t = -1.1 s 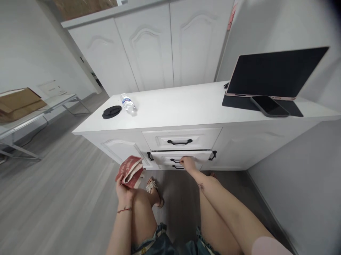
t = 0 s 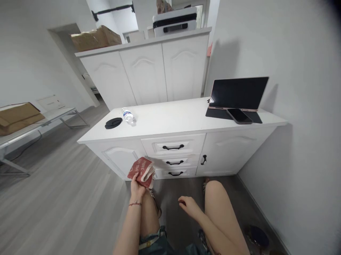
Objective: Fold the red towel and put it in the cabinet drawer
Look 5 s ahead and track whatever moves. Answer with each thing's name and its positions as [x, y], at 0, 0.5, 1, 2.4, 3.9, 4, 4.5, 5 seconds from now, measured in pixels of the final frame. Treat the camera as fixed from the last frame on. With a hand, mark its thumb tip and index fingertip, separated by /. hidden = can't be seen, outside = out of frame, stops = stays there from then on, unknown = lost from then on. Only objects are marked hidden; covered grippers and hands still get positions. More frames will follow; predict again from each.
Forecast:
red towel: [142, 171] [145, 170] [138, 169] [110, 195] [175, 161] [178, 161] [190, 155] [187, 145]
white drawer with black handle: [173, 146] [173, 146] [173, 146] [176, 161] [178, 169] [179, 169] [176, 168] [175, 167]
left hand: [141, 173]/[140, 167] [144, 172]/[144, 166] [137, 172]/[136, 166] [97, 201]/[98, 189] [179, 175]/[183, 167] [180, 176]/[187, 170] [195, 168]/[198, 162] [190, 155]/[194, 146]
right hand: [181, 204]/[177, 203] [178, 192]/[174, 191] [183, 201]/[179, 200] [174, 179]/[175, 178] [176, 192]/[175, 190] stops

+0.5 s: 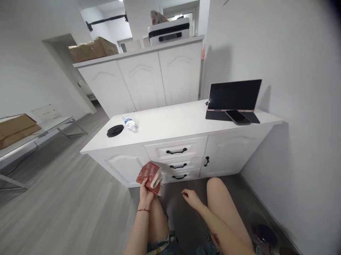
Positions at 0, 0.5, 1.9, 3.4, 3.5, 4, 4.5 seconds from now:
red towel: [151, 176] [143, 176] [119, 205] [180, 165] [183, 165] [194, 158] [190, 148]
white drawer with black handle: [176, 149] [176, 149] [181, 165] [184, 173] [184, 173] [182, 172] [180, 172]
left hand: [150, 179]/[149, 173] [142, 179]/[141, 173] [107, 213]/[106, 200] [185, 179]/[188, 171] [186, 180]/[192, 173] [200, 171]/[202, 165] [193, 159]/[197, 149]
right hand: [184, 196]/[181, 195] [191, 205]/[187, 205] [181, 183]/[182, 182] [184, 197]/[183, 195] stops

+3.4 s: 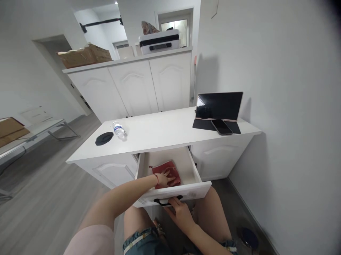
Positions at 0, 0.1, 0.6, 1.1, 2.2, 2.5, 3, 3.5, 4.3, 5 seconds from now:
red towel: [167, 174] [170, 173] [181, 167] [178, 156] [160, 163] [155, 165] [163, 178] [179, 175] [158, 167] [137, 180]
white drawer with black handle: [169, 183] [170, 183] [168, 181] [167, 180] [168, 180] [169, 181] [169, 182] [168, 183] [167, 183] [165, 171]
left hand: [171, 188]/[175, 179] [172, 189]/[178, 182] [185, 180]/[189, 173] [181, 167]/[185, 157] unknown
right hand: [167, 207]/[167, 205] [167, 207]/[167, 204] [167, 208]/[167, 205] [167, 209]/[167, 205] [167, 207]/[167, 204] [167, 207]/[168, 204] [167, 207]/[168, 204] [168, 207]/[167, 204] [166, 205]/[168, 203] [165, 188]/[166, 188]

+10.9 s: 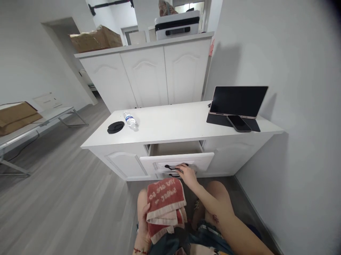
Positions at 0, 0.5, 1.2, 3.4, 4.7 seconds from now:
red towel: [166, 208] [165, 211] [164, 218] [179, 216] [160, 169]
white drawer with black handle: [176, 175] [176, 175] [176, 175] [178, 168] [184, 176]
white drawer with black handle: [176, 159] [175, 152] stops
left hand: [153, 204]/[157, 198] [156, 215]/[160, 200] [155, 226]/[158, 213] [169, 213]/[170, 209] [166, 175]/[162, 167]
right hand: [177, 170]/[174, 168] [175, 156]/[173, 155] [180, 184]/[178, 176] [179, 177]/[178, 178] [181, 203]/[181, 203]

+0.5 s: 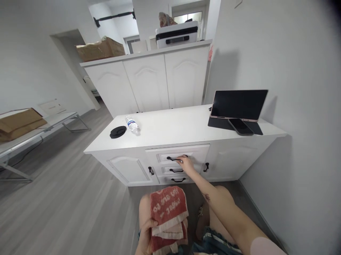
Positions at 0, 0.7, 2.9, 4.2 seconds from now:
red towel: [169, 218] [167, 225] [184, 224] [162, 174]
white drawer with black handle: [176, 169] [176, 169] [181, 172] [188, 180]
left hand: [159, 223]/[164, 206] [159, 235]/[161, 221] [173, 220]/[174, 216] [169, 180]/[165, 172]
right hand: [178, 160]/[175, 159] [183, 189]/[181, 181] [182, 182]/[181, 183] [185, 210]/[184, 209]

